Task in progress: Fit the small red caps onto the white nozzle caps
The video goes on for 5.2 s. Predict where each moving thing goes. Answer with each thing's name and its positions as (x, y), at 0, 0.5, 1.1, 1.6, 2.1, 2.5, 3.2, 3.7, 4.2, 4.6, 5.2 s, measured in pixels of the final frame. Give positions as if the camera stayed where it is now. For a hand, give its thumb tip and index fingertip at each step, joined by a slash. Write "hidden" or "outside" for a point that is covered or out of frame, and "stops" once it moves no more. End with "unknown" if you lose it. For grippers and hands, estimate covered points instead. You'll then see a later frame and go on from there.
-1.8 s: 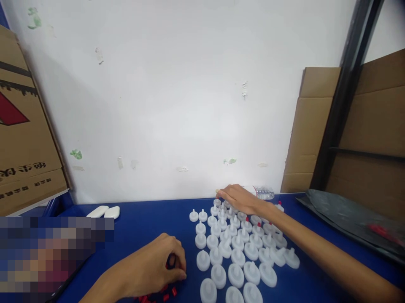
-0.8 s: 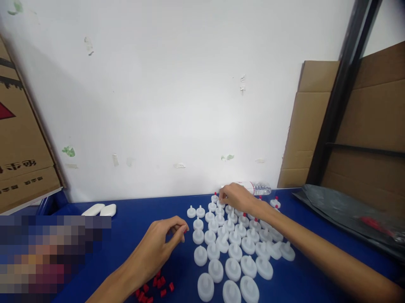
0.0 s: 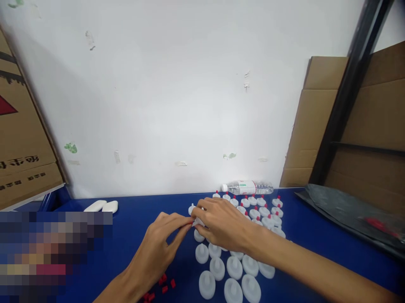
white nozzle cap: (199, 221) (198, 217) (192, 215) (221, 183) (225, 198) (224, 202) stops
small red cap: (192, 221) (190, 218) (183, 217) (213, 185) (225, 192) (224, 197) stops
white nozzle cap: hidden hidden hidden hidden hidden (231, 207) (231, 207) (225, 199) (216, 189) (198, 224) (198, 217)
left hand: (190, 225)/(197, 224) (187, 222)/(193, 220) (179, 220)/(183, 233) (185, 253)/(181, 257) (178, 281)/(181, 284) (179, 265)/(184, 276) (171, 264)/(175, 265) (172, 265)/(177, 269) (184, 223)/(191, 221) stops
right hand: (197, 223)/(195, 221) (197, 224)/(191, 214) (188, 224)/(186, 220) (218, 185)/(215, 185) (223, 200)/(221, 193) (228, 199)/(227, 193) unknown

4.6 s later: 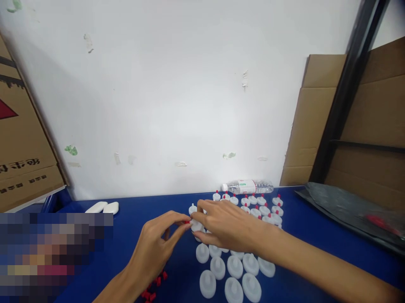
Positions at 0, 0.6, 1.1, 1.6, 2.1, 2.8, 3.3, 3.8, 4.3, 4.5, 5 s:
white nozzle cap: (197, 224) (197, 217) (189, 220) (193, 212) (235, 199) stops
small red cap: (188, 221) (189, 221) (182, 221) (190, 219) (234, 196) (232, 203) stops
white nozzle cap: hidden hidden hidden hidden hidden hidden (278, 217) (270, 198) (226, 253) (224, 258) (221, 256)
small red cap: hidden hidden hidden hidden hidden hidden (191, 233) (195, 233) (214, 257) (212, 256) (209, 252)
left hand: (188, 224)/(191, 224) (187, 223)/(190, 222) (180, 223)/(184, 232) (191, 242)/(188, 241) outside (182, 231)/(195, 233) (189, 233)/(196, 235) (192, 234)/(200, 231) (215, 261)/(218, 257) (215, 263)/(219, 264) (209, 254)/(209, 260)
right hand: (197, 235)/(198, 223) (197, 223)/(195, 211) (189, 232)/(187, 220) (202, 212)/(196, 215) (234, 197)/(234, 196) (252, 199)/(252, 203) (281, 218)/(277, 215) (266, 191)/(267, 199) (225, 253)/(216, 253) (224, 262)/(210, 255) (227, 269)/(216, 241)

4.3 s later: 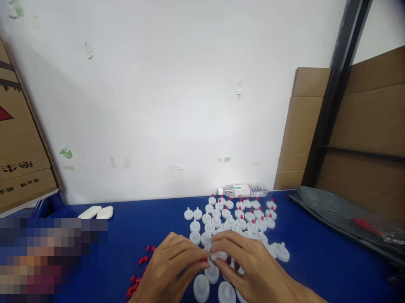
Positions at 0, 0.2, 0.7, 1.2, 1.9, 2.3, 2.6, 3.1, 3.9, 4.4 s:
white nozzle cap: (218, 256) (217, 261) (213, 259) (188, 218) (166, 225) stops
small red cap: (206, 260) (205, 259) (202, 255) (178, 220) (165, 219) stops
white nozzle cap: hidden hidden hidden hidden hidden hidden (214, 200) (203, 243) (206, 254) (204, 247)
small red cap: hidden hidden hidden hidden hidden hidden hidden (190, 247) (197, 255) (193, 242)
left hand: (208, 264)/(210, 260) (208, 266)/(212, 267) (202, 257)/(203, 264) (182, 222)/(183, 218) (164, 222)/(165, 227) (164, 278)/(164, 264) (169, 277)/(170, 280) (195, 250)/(199, 245) (201, 256)/(203, 263) (197, 243)/(200, 245)
right hand: (218, 256)/(209, 257) (217, 265)/(204, 258) (219, 272)/(208, 244) (228, 232)/(217, 218) (211, 209)/(207, 208) (209, 212)/(204, 209) (217, 208)/(214, 200) (213, 253)/(212, 259) (209, 264)/(209, 271) (210, 260)/(206, 256)

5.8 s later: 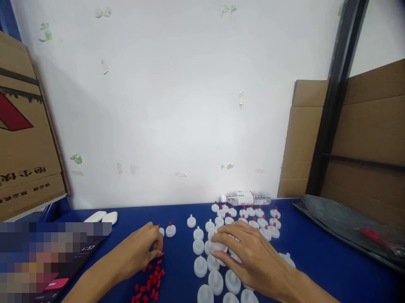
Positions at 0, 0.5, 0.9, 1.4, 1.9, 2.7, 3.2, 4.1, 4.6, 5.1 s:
white nozzle cap: (218, 247) (210, 254) (208, 253) (209, 249) (209, 250) (207, 247) (182, 231) stops
small red cap: (162, 253) (179, 235) (195, 245) (201, 243) (200, 248) (199, 245) (181, 224) stops
white nozzle cap: (191, 221) (191, 221) (191, 221) (191, 221) (191, 221) (191, 221) (191, 221) (210, 248) (210, 252) (212, 261)
left hand: (158, 252)/(159, 254) (179, 237)/(179, 242) (202, 246)/(203, 252) (203, 243)/(206, 249) (199, 250)/(199, 263) (198, 242)/(197, 260) (180, 223)/(183, 223) (197, 240)/(197, 250) (161, 257)/(161, 258) (197, 235)/(198, 242)
right hand: (217, 252)/(212, 243) (218, 264)/(205, 269) (216, 264)/(212, 271) (218, 261)/(213, 264) (219, 259)/(214, 265) (218, 259)/(205, 257) (230, 254)/(207, 246) (214, 261)/(203, 256) (214, 269)/(203, 267) (211, 272)/(208, 265)

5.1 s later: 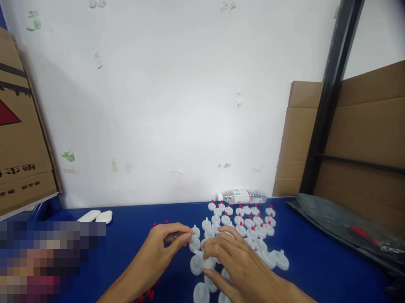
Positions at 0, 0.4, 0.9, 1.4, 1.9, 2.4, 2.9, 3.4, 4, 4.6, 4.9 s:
white nozzle cap: (208, 259) (207, 252) (208, 257) (207, 252) (204, 258) (172, 237) (169, 235) (167, 235) stops
small red cap: (190, 239) (195, 249) (197, 251) (198, 253) hidden hidden hidden hidden (165, 232) stops
left hand: (193, 234)/(195, 240) (200, 240)/(198, 249) (201, 245)/(200, 252) (199, 244)/(199, 259) (196, 257)/(196, 276) (169, 230)/(161, 248) (175, 229)/(178, 228) (175, 232)/(182, 230) (151, 257)/(153, 262) (156, 255)/(158, 260) (165, 238)/(167, 244)
right hand: (207, 270)/(204, 264) (212, 262)/(205, 260) (209, 266)/(201, 264) (215, 260)/(200, 253) (217, 267)/(199, 264) (201, 287)/(193, 263) (202, 291)/(192, 267) (219, 233)/(211, 222) (217, 227)/(212, 219) (214, 224)/(210, 218) (213, 220)/(211, 226)

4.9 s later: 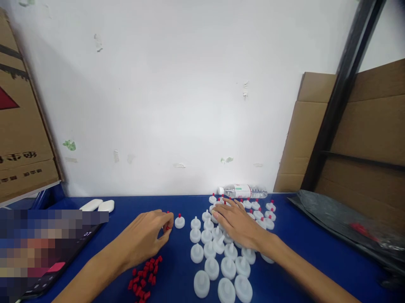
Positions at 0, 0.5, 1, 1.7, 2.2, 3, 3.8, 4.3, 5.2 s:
white nozzle cap: hidden hidden hidden (220, 206) (204, 236) (209, 238) (206, 245) (143, 208) hidden
small red cap: (170, 226) hidden hidden hidden (198, 232) (200, 240) (160, 212) (143, 200) (135, 218)
white nozzle cap: hidden hidden hidden hidden hidden (207, 216) (207, 216) (207, 216) (213, 208)
left hand: (167, 227)/(168, 234) (180, 228)/(185, 233) (183, 232)/(187, 237) (181, 229)/(187, 232) (193, 236)/(206, 229) (198, 241)/(209, 238) (199, 244)/(198, 263) (142, 200)/(138, 211) (144, 236)/(143, 243)
right hand: (215, 212)/(212, 218) (214, 217)/(209, 210) (214, 214)/(209, 210) (216, 211)/(212, 206) (211, 247)/(201, 250) (210, 248)/(204, 238) (216, 255)/(203, 252) (216, 220)/(209, 216) (217, 226)/(209, 206)

